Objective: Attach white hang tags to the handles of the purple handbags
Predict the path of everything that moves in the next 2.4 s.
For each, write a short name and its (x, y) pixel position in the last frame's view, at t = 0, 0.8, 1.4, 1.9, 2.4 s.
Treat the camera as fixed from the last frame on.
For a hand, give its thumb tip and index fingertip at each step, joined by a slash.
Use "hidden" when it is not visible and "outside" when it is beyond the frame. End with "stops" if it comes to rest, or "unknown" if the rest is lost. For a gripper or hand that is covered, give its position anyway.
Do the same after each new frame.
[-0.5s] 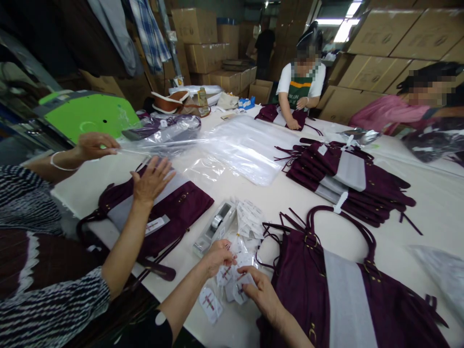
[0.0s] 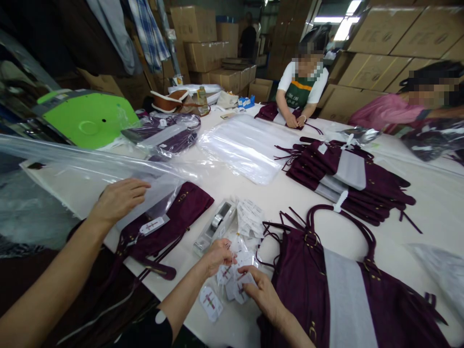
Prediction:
white hang tag: (245, 282) (243, 283) (243, 282) (234, 285) (231, 285)
left hand: (231, 260)/(235, 250) (223, 269)/(226, 259) (226, 267)/(230, 264) (228, 266)/(230, 262) (229, 262)/(230, 258)
right hand: (246, 287)/(239, 275) (243, 290)/(237, 280) (243, 290)/(237, 281) (243, 294)/(235, 294) (241, 295)/(231, 291)

